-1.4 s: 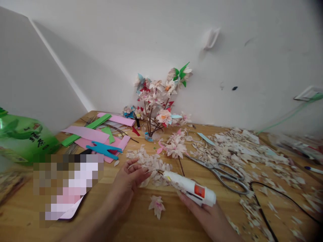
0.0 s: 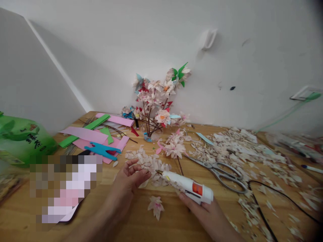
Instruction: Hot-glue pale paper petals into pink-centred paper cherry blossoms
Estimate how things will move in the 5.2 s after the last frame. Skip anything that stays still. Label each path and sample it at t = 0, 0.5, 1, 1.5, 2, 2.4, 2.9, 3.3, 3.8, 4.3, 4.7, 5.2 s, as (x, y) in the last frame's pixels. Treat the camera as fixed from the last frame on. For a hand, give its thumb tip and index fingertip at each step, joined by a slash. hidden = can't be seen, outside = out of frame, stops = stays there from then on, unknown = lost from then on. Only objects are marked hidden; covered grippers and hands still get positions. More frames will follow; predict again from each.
white hot glue gun: (189, 187) (190, 188) (189, 188) (189, 189) (190, 187) (216, 177) (213, 177) stops
pink-centred paper blossom: (156, 206) (156, 206) (156, 206) (156, 206) (156, 206) (156, 206) (156, 206) (156, 206) (179, 212) (181, 224) stops
pale paper petal: (150, 171) (151, 171) (152, 172) (152, 173) (151, 172) (147, 170) (146, 170) (147, 171) (154, 184) (169, 210) (169, 213) (172, 211)
left hand: (145, 170)/(137, 160) (145, 169)/(137, 160) (147, 169)/(137, 160) (146, 171)/(137, 161) (145, 171)/(139, 162) (141, 168)/(136, 160) (140, 167)/(134, 159) (144, 169)/(134, 161) (154, 184)/(142, 165) (167, 210)/(159, 194) (160, 219)/(162, 200) (159, 222)/(161, 191)
right hand: (179, 192)/(174, 186) (179, 194)/(175, 189) (179, 194)/(175, 189) (179, 195)/(176, 192) (180, 193)/(177, 189) (208, 182)/(206, 178) (219, 182)/(230, 161) (168, 206)/(156, 181) (186, 203)/(175, 197) (188, 213)/(179, 209) (187, 212)/(192, 210) (187, 208)/(183, 207)

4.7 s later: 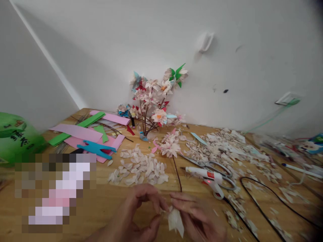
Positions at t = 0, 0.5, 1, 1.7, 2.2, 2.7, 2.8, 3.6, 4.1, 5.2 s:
pink-centred paper blossom: (175, 220) (175, 219) (171, 214) (169, 211) (169, 200) (169, 192) (169, 192) (170, 193) (168, 192) (160, 204)
left hand: (155, 217)/(158, 198) (154, 220)/(157, 190) (147, 220)/(161, 188) (150, 212)/(174, 196) (156, 212)/(184, 201) (151, 203)/(150, 165) (151, 202)/(150, 167) (145, 212)/(151, 167) (149, 204)/(149, 165) (159, 193)/(149, 167)
right hand: (182, 210)/(187, 207) (182, 205)/(179, 204) (179, 205)/(170, 201) (179, 202)/(167, 197) (175, 203)/(176, 195) (163, 190)/(177, 178) (163, 190)/(176, 178) (163, 191)/(175, 178) (161, 195)/(174, 178) (155, 206)/(162, 183)

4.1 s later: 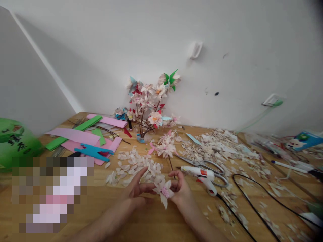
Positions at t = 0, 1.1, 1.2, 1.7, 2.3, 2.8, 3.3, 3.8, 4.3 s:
white hot glue gun: (199, 173) (199, 173) (199, 173) (199, 173) (199, 173) (199, 173) (218, 173) (194, 171) (189, 174)
pink-centred paper blossom: (164, 191) (156, 203) (156, 203) (151, 203) (143, 186) (152, 204) (150, 197) stops
left hand: (146, 203)/(146, 166) (155, 192)/(145, 167) (156, 194)/(146, 168) (150, 189)/(142, 165) (143, 176)/(133, 159) (151, 193)/(148, 172) (130, 168)/(129, 155) (123, 181)/(135, 169) (138, 176)/(144, 162)
right hand: (157, 194)/(170, 178) (152, 205)/(158, 182) (151, 207)/(157, 183) (155, 210)/(157, 184) (201, 215)/(199, 219) (201, 187)/(200, 175) (209, 178)/(208, 173) (183, 176)/(182, 171) (179, 180)/(178, 174)

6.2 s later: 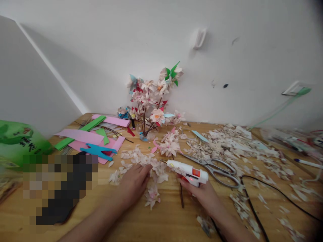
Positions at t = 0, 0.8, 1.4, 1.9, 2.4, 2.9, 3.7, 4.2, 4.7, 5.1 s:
white hot glue gun: (189, 171) (187, 173) (181, 188) (181, 188) (181, 189) (181, 188) (182, 189) (188, 185) (208, 172) (207, 174)
left hand: (145, 176)/(152, 169) (145, 168)/(139, 159) (146, 167)/(139, 162) (146, 167)/(139, 162) (146, 167)/(139, 162) (146, 168)/(139, 163) (146, 168)/(139, 163) (143, 167)/(136, 162) (137, 165)/(130, 158) (138, 169)/(131, 160)
right hand: (180, 178)/(178, 173) (179, 180)/(177, 173) (177, 191)/(179, 194) (177, 192)/(183, 196) (176, 192)/(183, 197) (177, 191)/(183, 196) (177, 191)/(182, 196) (184, 187)/(188, 191) (204, 178)/(203, 175) (201, 189)/(209, 175)

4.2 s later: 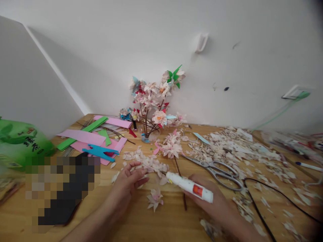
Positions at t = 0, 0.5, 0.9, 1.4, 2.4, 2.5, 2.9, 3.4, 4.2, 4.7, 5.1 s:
white hot glue gun: (191, 187) (210, 174) stops
pink-centred paper blossom: (155, 198) (155, 198) (155, 198) (158, 199) (168, 195) (168, 197) (163, 206) (165, 206) (176, 193) (171, 203) (170, 202)
pale paper petal: (147, 171) (140, 167) (140, 170) (145, 179) (145, 179) (146, 180) (157, 196) (150, 189) (155, 184) (159, 198) hidden
left hand: (146, 168)/(139, 163) (140, 166)/(133, 159) (142, 170)/(134, 161) (148, 178)/(138, 165) (145, 176)/(137, 167) (146, 178)/(138, 168) (146, 203)/(160, 201) (147, 193)/(150, 184) (153, 185)/(147, 179) (158, 198)/(153, 187) (159, 200)/(154, 187)
right hand: (187, 189)/(191, 193) (206, 180)/(206, 177) (204, 191)/(213, 177) (168, 201)/(167, 178) (174, 194)/(181, 176) (175, 195)/(182, 178) (175, 202)/(165, 205) (172, 198)/(172, 182) (167, 195)/(168, 193) (165, 202)/(167, 204) (165, 204)/(168, 204)

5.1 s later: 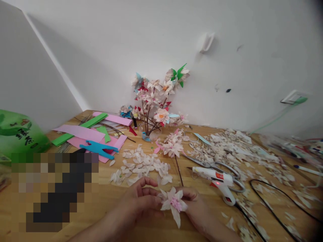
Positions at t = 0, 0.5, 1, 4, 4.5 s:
pink-centred paper blossom: (174, 202) (173, 197) (174, 193) (160, 209) (156, 211)
left hand: (162, 199)/(156, 186) (157, 185)/(158, 179) (156, 186)/(159, 180) unknown
right hand: (168, 204)/(171, 205) (168, 199)/(167, 199) (169, 192)/(168, 194) (168, 206)/(157, 202) (182, 232)/(158, 194)

